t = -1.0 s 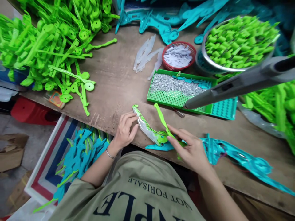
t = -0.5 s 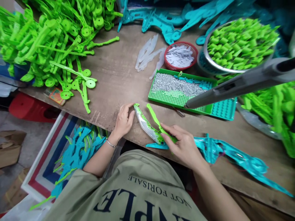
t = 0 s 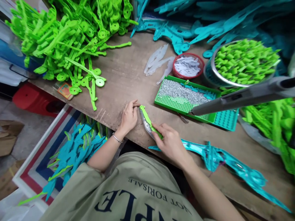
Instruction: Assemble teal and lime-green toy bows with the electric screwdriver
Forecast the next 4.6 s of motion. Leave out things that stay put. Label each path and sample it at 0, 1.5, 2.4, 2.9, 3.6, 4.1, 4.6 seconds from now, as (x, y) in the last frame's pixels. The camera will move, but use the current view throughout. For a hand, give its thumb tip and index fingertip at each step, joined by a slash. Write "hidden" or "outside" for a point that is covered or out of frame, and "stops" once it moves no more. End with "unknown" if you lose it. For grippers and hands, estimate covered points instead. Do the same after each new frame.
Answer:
lime-green bow limb cover: (150, 123) (147, 120) (157, 134) (157, 130) (158, 129) (157, 124) (158, 125)
left hand: (135, 107)/(138, 101) (142, 108)/(142, 105) (144, 109)/(134, 99) (165, 136)/(158, 132) (167, 134)/(159, 130) (175, 146)/(164, 134) (166, 125)/(157, 125)
right hand: (154, 131)/(150, 124) (147, 123)/(146, 115) (145, 124)/(145, 125) (147, 123)/(148, 124) (168, 144)/(165, 141) (168, 140)/(165, 137) (169, 140)/(164, 136)

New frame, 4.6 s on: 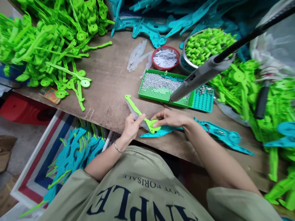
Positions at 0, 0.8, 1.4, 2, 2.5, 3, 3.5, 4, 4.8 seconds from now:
lime-green bow limb cover: (142, 117) (143, 111) (142, 111) (142, 110) (142, 110) (143, 111) (143, 111) (141, 110) (142, 113)
grey electric screwdriver: (200, 76) (200, 76) (200, 76) (199, 70) (194, 68) (196, 93) (180, 108) (180, 91) (181, 68)
left hand: (148, 114)/(143, 116) (145, 111)/(137, 109) (155, 133)/(149, 116) (154, 128)/(149, 116) (155, 128)/(149, 117) (156, 130)/(151, 117) (155, 130)/(151, 117) (154, 129)/(153, 119) (158, 132)/(150, 116)
right hand: (152, 128)/(150, 126) (154, 120)/(148, 118) (171, 100)/(192, 90) (172, 71)/(175, 65) (169, 74)/(173, 73) (165, 95)/(171, 90) (152, 112)/(157, 107) unknown

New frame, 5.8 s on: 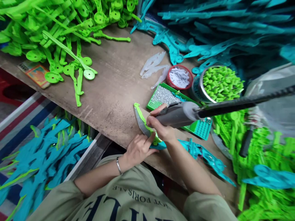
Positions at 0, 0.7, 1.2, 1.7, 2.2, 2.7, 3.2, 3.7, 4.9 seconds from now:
lime-green bow limb cover: (144, 122) (146, 125) (146, 125) (147, 124) (146, 124) (147, 125) (151, 128) (154, 127) (157, 126)
grey electric screwdriver: (177, 115) (218, 101) (210, 97) (173, 88) (155, 85) (203, 99) (224, 124) (223, 121) (223, 121)
left hand: (158, 151)/(155, 135) (159, 151)/(155, 133) (160, 151)/(156, 133) (160, 152)/(156, 134) (159, 153)/(156, 134) (159, 151)/(156, 133) (162, 153)/(159, 150) (166, 150)/(165, 145) (171, 149)/(171, 142)
right hand: (147, 116)/(150, 114) (187, 95)/(193, 92) (183, 94)/(188, 92) (146, 89)/(150, 85) (132, 95)/(137, 94) (163, 103)/(168, 94) (194, 122)/(203, 119) (190, 118)/(201, 116) (190, 128)/(211, 122)

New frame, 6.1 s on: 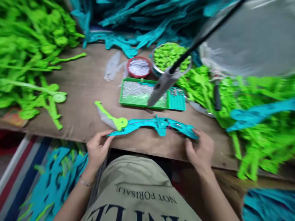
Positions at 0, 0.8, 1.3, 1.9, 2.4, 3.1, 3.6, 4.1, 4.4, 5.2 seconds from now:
lime-green bow limb cover: (112, 118) (125, 115) (131, 121) (135, 126) (127, 125) (121, 126) (116, 138) (116, 136) (122, 125) (120, 125)
teal toy bow body: (160, 125) (166, 130) (171, 138) (173, 149) (161, 138) (156, 130) (162, 131) (164, 128) (156, 131) (144, 136)
left hand: (112, 137)/(110, 133) (127, 144)/(127, 142) (128, 144)/(128, 144) (134, 143)/(133, 140) (132, 143)/(133, 134) (131, 137)/(125, 123) (135, 146)/(132, 136) (135, 146)/(131, 135) (130, 139)/(127, 127) (126, 144)/(116, 135)
right hand: (186, 140)/(189, 130) (145, 126)/(139, 117) (153, 135)/(148, 125) (153, 141)/(156, 132) (148, 139)/(144, 131) (139, 140)/(131, 139) (141, 144)/(138, 129) (140, 139)/(137, 133) (136, 131)/(132, 127) (138, 125)/(137, 120)

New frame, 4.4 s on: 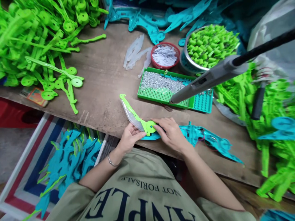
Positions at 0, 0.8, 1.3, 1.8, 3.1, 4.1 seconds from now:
grey electric screwdriver: (208, 79) (208, 79) (213, 89) (185, 117) hidden (196, 114)
left hand: (147, 133)/(142, 120) (140, 137)/(130, 127) (149, 139)/(144, 120) (149, 138)/(144, 119) (149, 136)/(145, 120) (147, 130)/(144, 124)
right hand: (153, 126)/(148, 121) (157, 120)/(159, 115) (173, 104)/(174, 85) (173, 143)/(146, 103) unknown

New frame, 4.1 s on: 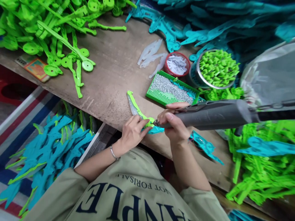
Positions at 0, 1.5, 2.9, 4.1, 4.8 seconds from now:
grey electric screwdriver: (212, 116) (222, 91) stops
small dark metal tool: hidden (167, 109) (153, 136) (155, 135) (163, 138)
left hand: (152, 127)/(148, 121) (148, 141)/(151, 117) (150, 140)/(152, 120) (149, 137)/(150, 118) (152, 137)/(149, 117)
right hand: (168, 114)/(169, 108) (170, 113)/(167, 111) (154, 139)/(153, 137) (157, 135)/(157, 136) (165, 140)/(161, 138)

